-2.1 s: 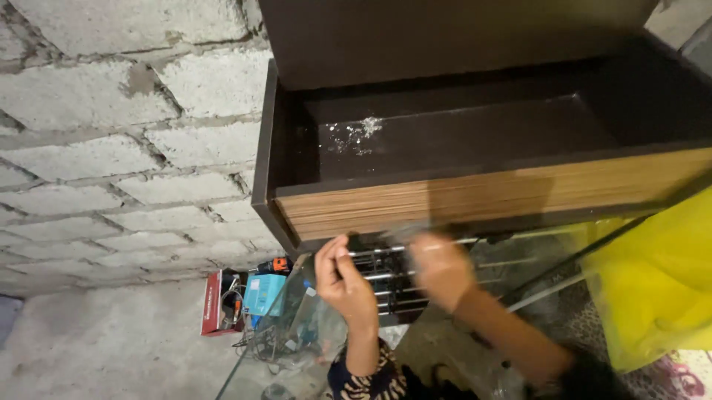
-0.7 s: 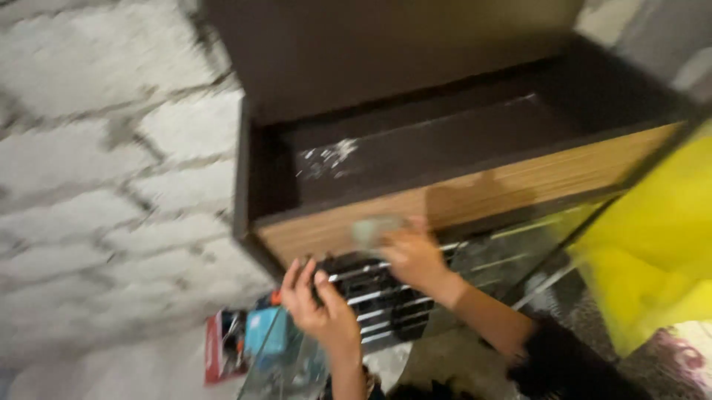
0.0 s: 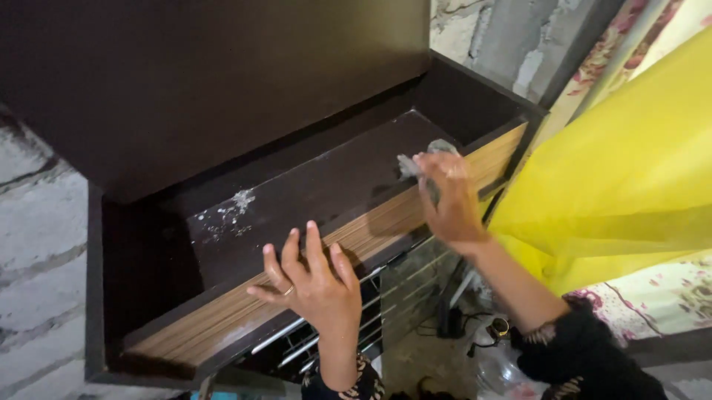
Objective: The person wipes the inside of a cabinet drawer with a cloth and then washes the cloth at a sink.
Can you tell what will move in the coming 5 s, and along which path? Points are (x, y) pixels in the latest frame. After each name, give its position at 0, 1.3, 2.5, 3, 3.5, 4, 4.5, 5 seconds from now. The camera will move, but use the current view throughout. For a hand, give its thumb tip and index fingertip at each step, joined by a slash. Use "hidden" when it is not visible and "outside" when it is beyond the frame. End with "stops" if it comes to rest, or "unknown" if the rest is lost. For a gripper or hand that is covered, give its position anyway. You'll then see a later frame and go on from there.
gray cleaning cloth: (429, 161) (419, 66) (288, 117) (229, 183) (92, 174) (293, 166) (405, 164) (373, 167)
left hand: (330, 244)/(313, 230) (331, 255)/(310, 239) (339, 248)/(320, 229) (342, 252)/(324, 230) (345, 254)/(328, 228) (271, 277)/(246, 265) (263, 276)/(245, 271) (365, 193)/(366, 168)
right hand: (424, 181)/(419, 155) (424, 90)/(429, 50) (309, 88)/(305, 96) (262, 175)/(240, 168) (126, 186)/(108, 185) (294, 138)/(312, 155) (415, 166)/(409, 160) (433, 99)/(430, 98)

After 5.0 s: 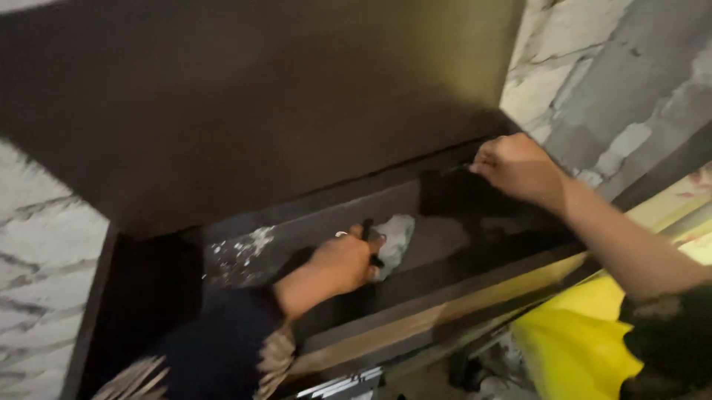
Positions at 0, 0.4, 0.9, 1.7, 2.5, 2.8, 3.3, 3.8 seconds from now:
gray cleaning cloth: (389, 242) (470, 177) (433, 186) (379, 199) (400, 190) (405, 191) (404, 197) (403, 203)
left hand: (374, 273)/(383, 240) (453, 188)/(458, 179) (445, 192)/(443, 190) (399, 218)/(396, 212) (397, 214)/(393, 213) (401, 208)/(397, 210) (406, 293)/(408, 294) (412, 270)/(427, 256)
right hand: (477, 173)/(476, 169) (491, 159)/(471, 151) (489, 154)/(473, 152) (494, 143)/(482, 140) (502, 142)/(492, 144) (488, 148)/(480, 143) (493, 148)/(485, 149) (482, 154)/(471, 155)

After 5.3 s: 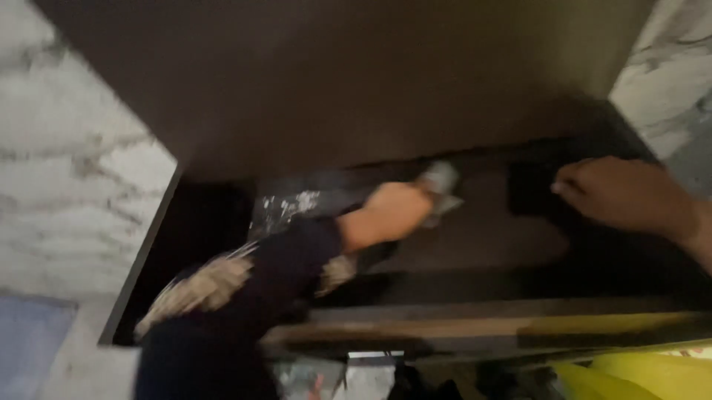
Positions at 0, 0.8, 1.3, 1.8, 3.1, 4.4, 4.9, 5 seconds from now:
gray cleaning cloth: (437, 190) (396, 190) (294, 198) (281, 201) (262, 191) (334, 192) (270, 191) (256, 196)
left hand: (412, 216)/(414, 212) (206, 235)/(206, 218) (208, 240)/(207, 222) (190, 272)/(183, 252) (193, 280)/(187, 258) stops
right hand: (562, 197)/(568, 191) (408, 204)/(408, 201) (301, 194)/(307, 196) (289, 196)/(296, 204) (265, 198)/(266, 199) (352, 200)/(352, 197) (285, 198)/(281, 192) (266, 196)/(264, 193)

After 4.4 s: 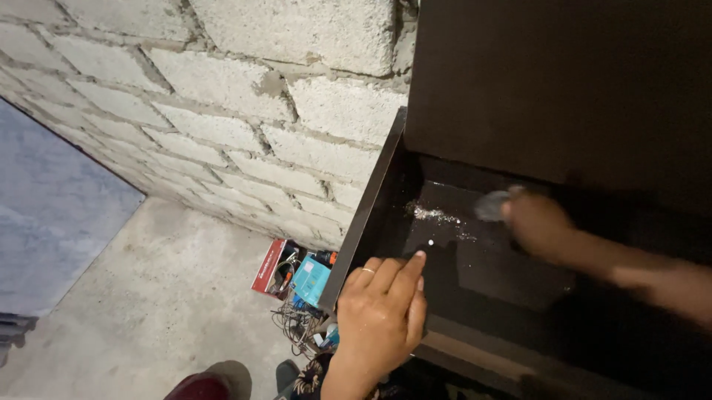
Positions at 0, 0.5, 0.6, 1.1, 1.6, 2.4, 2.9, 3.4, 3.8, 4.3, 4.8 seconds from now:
gray cleaning cloth: (495, 204) (424, 177) (421, 181) (419, 171) (421, 172) (427, 232) (451, 239) (463, 245) (433, 243) (441, 221) (477, 224)
left hand: (420, 283)/(422, 255) (419, 282)/(419, 254) (418, 284)/(418, 256) (418, 283)/(420, 254) (422, 275)/(423, 251) (423, 254)/(421, 248) (410, 206)/(406, 201) (416, 235)/(414, 225) (409, 251)/(405, 249) (427, 213)/(422, 210) (483, 226)/(484, 203)
right hand: (517, 221)/(515, 218) (438, 190)/(435, 182) (434, 185)/(430, 180) (423, 190)/(423, 191) (418, 190)/(420, 193) (452, 260)/(437, 261) (472, 244)/(468, 244) (474, 219)/(468, 206) (471, 294)/(447, 288) (457, 293)/(458, 287) (498, 269)/(489, 259)

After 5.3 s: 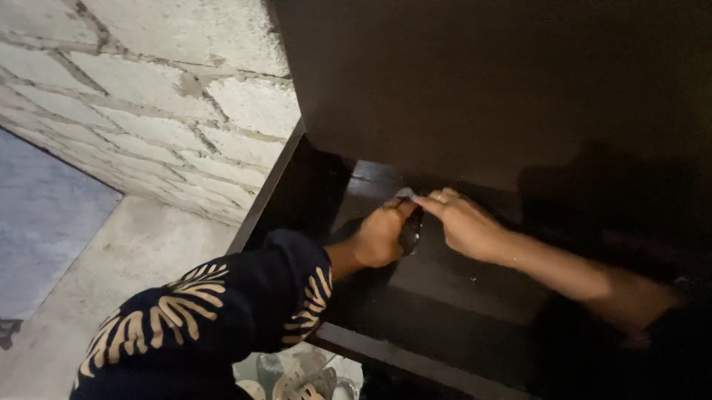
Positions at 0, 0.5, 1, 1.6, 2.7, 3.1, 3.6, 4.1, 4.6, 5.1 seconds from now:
gray cleaning cloth: (408, 222) (428, 231) (391, 241) (391, 219) (405, 237) (373, 233) (380, 231) (398, 237) (397, 263) (386, 240)
left hand: (404, 247)/(416, 202) (416, 253)/(444, 244) (406, 232)/(413, 225) (378, 238)/(385, 221) (395, 242)/(408, 236) (383, 211)/(386, 204) (368, 214)/(366, 207) (387, 221)/(390, 215) (400, 260)/(388, 237) (378, 247)/(386, 234)
right hand: (449, 219)/(415, 198) (465, 213)/(441, 195) (474, 217)/(449, 201) (467, 229)/(440, 209) (462, 227)/(446, 214) (420, 239)/(415, 208) (396, 241)/(397, 224) (420, 249)/(413, 242) (422, 276)/(403, 281) (434, 246)/(421, 250)

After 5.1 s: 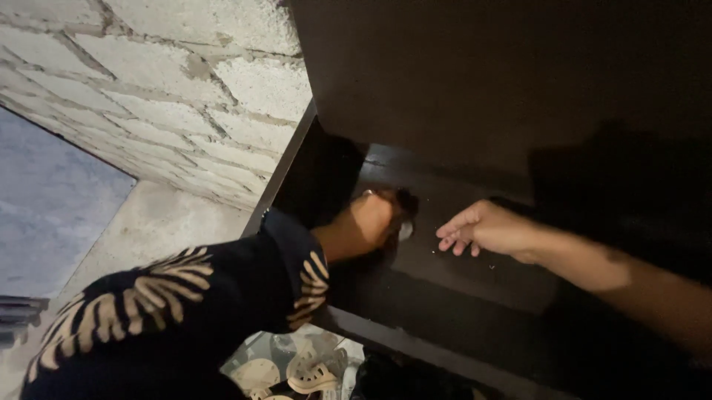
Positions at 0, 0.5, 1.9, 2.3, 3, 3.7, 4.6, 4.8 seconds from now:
gray cleaning cloth: (403, 226) (388, 200) (425, 260) (457, 222) outside outside outside outside
left hand: (395, 233)/(403, 220) (379, 206)/(377, 198) (413, 260)/(426, 248) (456, 233)/(465, 220) outside/(237, 386) outside outside outside
right hand: (454, 232)/(440, 236) (503, 216)/(485, 217) (514, 249)/(501, 254) (527, 224)/(513, 221) (312, 306)/(295, 299) outside outside outside

